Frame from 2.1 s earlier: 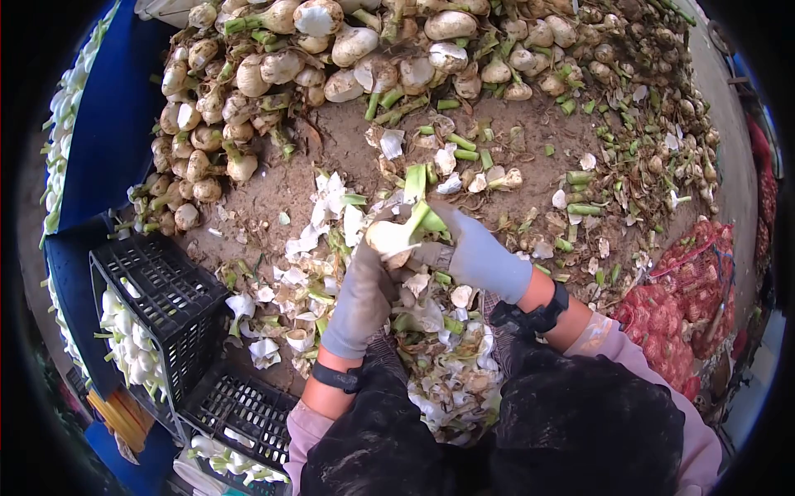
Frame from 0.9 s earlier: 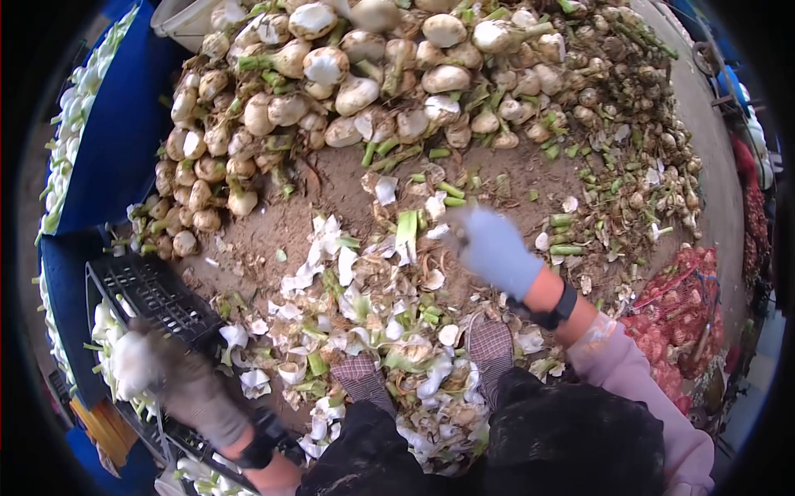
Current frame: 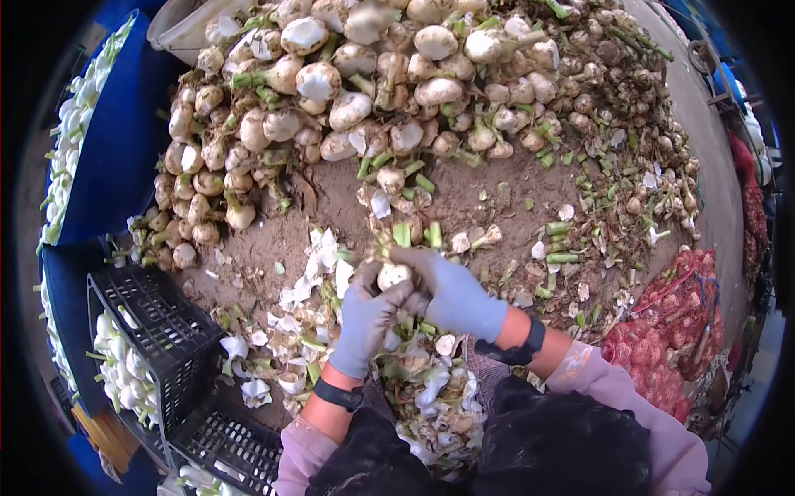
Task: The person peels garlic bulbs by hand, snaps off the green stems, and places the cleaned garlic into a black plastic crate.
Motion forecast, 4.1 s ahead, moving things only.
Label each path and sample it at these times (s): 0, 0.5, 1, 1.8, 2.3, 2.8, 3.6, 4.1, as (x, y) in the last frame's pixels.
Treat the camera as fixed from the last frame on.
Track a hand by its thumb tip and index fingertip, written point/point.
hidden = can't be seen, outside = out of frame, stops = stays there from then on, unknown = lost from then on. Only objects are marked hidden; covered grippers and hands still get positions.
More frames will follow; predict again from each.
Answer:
garlic bulb with green stem: (394, 277) (384, 299) (377, 304) (353, 316) (306, 302) hidden hidden hidden
garlic bulb with green stem: (390, 180) (390, 180) (390, 180) (390, 180) (390, 180) (390, 180) (370, 308) (364, 303)
left hand: (408, 282)/(392, 254) (397, 315)/(380, 281) (372, 307)/(378, 280) (330, 292)/(354, 288) (273, 296)/(296, 277) (261, 315)/(244, 279) (384, 329)/(365, 288) (371, 309)/(353, 273)
right hand: (408, 286)/(405, 244) (398, 290)/(403, 306) (398, 298)/(401, 293) (407, 301)/(409, 284) (360, 332)/(359, 314) (427, 201)/(418, 188) (388, 302)/(387, 314) (389, 298)/(373, 289)

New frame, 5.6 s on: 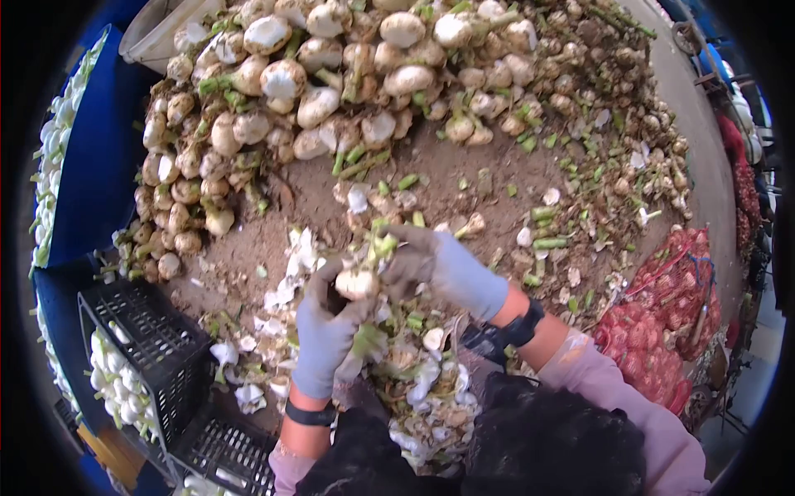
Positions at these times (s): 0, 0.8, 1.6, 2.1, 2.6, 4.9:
garlic bulb with green stem: (356, 284) (357, 300) (215, 320) hidden hidden hidden
garlic bulb with green stem: (460, 129) (460, 129) (460, 129) (460, 129) (408, 203) (146, 372)
left hand: (371, 302)/(353, 259) (373, 317)/(353, 272) (186, 344)/(193, 315) (352, 280)/(340, 256) (398, 285)/(379, 246) (146, 386)/(139, 342)
right hand: (390, 264)/(379, 255) (376, 297)/(371, 283) (442, 392)/(423, 382) (441, 298)/(431, 288) (420, 205)/(426, 187) (430, 278)/(412, 251)

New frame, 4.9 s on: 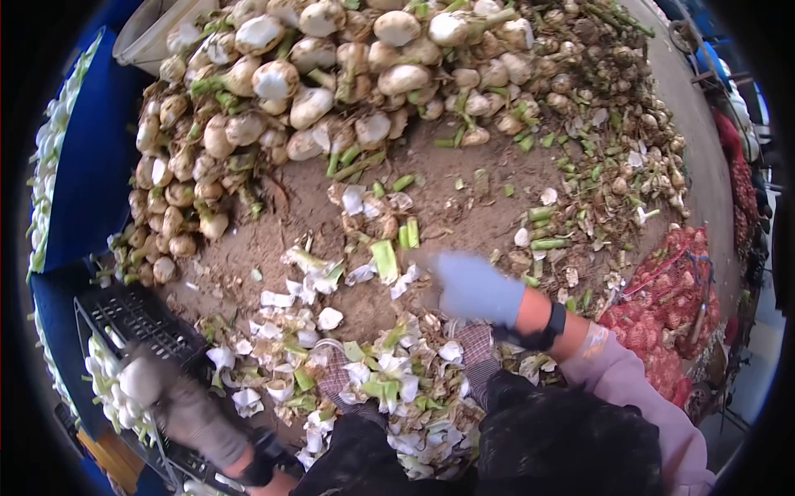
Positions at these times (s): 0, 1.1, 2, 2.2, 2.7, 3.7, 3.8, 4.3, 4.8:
large garlic bulb with green stem: (404, 79) (404, 79) (404, 79) (401, 78) (357, 283) (346, 328) (336, 332) (260, 367) hidden
small knife: hidden (456, 216) hidden hidden (407, 273) hidden hidden hidden hidden
left hand: (142, 392)/(134, 349) (341, 314)/(327, 282) (359, 317)/(351, 293) (362, 304)/(357, 282) (377, 292)/(354, 257) (293, 323)/(288, 300) (327, 345)/(303, 316) (234, 368)/(246, 349) (222, 409)/(204, 388)
right hand: (427, 281)/(408, 254) (444, 213)/(443, 208) (428, 50)/(425, 23) (401, 102)/(379, 72) (389, 262)/(383, 240) (368, 327)/(360, 320) (361, 334)/(353, 325) (426, 438)/(419, 432) (428, 213)/(419, 178)

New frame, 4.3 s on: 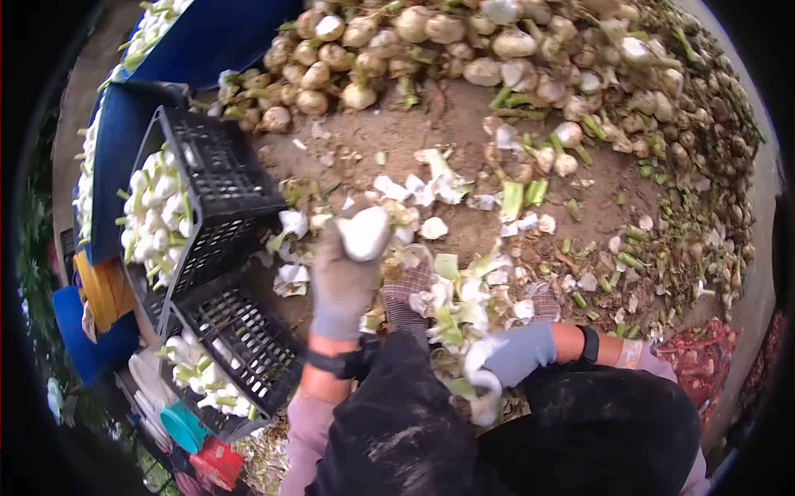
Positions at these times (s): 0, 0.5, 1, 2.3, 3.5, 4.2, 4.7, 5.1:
garlic bulb with green stem: (565, 164) (565, 164) (486, 221) (451, 235) (458, 228) (418, 212) (419, 205) (434, 217)
small knife: hidden hidden (521, 226) hidden (494, 249) hidden hidden (464, 237)
left hand: (335, 222)/(360, 208) (310, 251)/(300, 221) (498, 233)/(493, 192) (477, 233)/(464, 197) (451, 244)/(452, 230) (401, 209)/(415, 194) (405, 205)/(421, 207) (435, 217)/(428, 217)
right hand: (479, 378)/(471, 371) (563, 180)/(567, 148) (510, 220)/(505, 208) (478, 243)/(471, 226) (488, 235)/(489, 220) (501, 250)/(485, 242) (510, 176)/(493, 192) (457, 229)/(466, 223)

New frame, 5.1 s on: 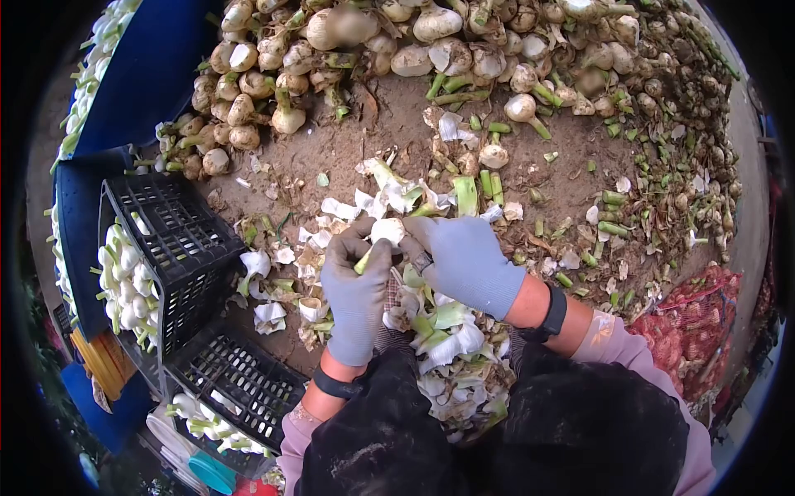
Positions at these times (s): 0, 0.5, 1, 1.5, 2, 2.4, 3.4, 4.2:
garlic bulb with green stem: (386, 233) (402, 247) (214, 291) hidden hidden hidden hidden hidden
garlic bulb with green stem: (493, 155) (493, 155) (493, 155) (426, 209) (442, 237) (424, 233) (133, 289) hidden
garlic bulb with green stem: (523, 78) (523, 78) (523, 78) (523, 78) (523, 78) (523, 78) (523, 78) (439, 238)
small knife: (416, 254) (437, 242) (459, 230) (484, 215) (486, 238) (469, 243) hidden (475, 229)
left hand: (379, 241)/(373, 242) (404, 261)/(384, 265) (203, 317)/(196, 286) (455, 220)/(440, 184) (451, 236)/(453, 207) (455, 235)/(436, 196) (161, 306)/(154, 259) (462, 254)/(450, 203)
right hand: (406, 248)/(417, 238) (453, 227)/(449, 222) (486, 204)/(472, 186) (462, 215)/(458, 184) (476, 226)/(462, 220) (460, 226)/(454, 203) (521, 228)/(504, 200) (462, 222)/(467, 226)

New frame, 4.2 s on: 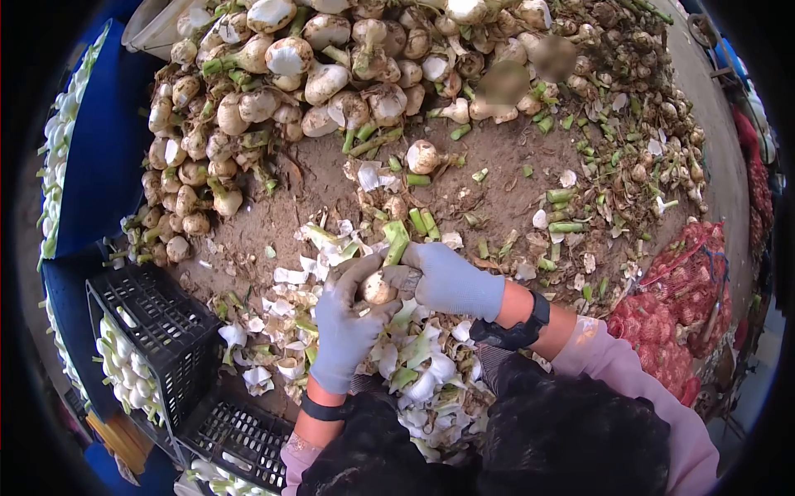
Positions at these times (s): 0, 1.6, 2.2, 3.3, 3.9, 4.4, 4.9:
garlic bulb with green stem: (379, 288) (125, 387) hidden hidden hidden hidden hidden
garlic bulb with green stem: (422, 156) (422, 156) (380, 276) (358, 304) (151, 349) hidden hidden
garlic bulb with green stem: (457, 110) (457, 110) (457, 110) (457, 110) (457, 110) (419, 190) (376, 283)
small knife: (401, 278) hidden (413, 261) hidden hidden hidden (393, 277)
left hand: (395, 303)/(372, 259) (141, 393)/(131, 341) (393, 293)/(368, 247) (363, 293)/(354, 269) (168, 354)/(163, 325) (361, 269)/(337, 232) (386, 295)/(365, 260)
right hand: (385, 276)/(396, 274) (434, 245)/(425, 229) (397, 247)/(398, 251) (396, 304)/(387, 287) (432, 291)/(404, 259) (462, 160)/(460, 145) (378, 273)/(385, 283)

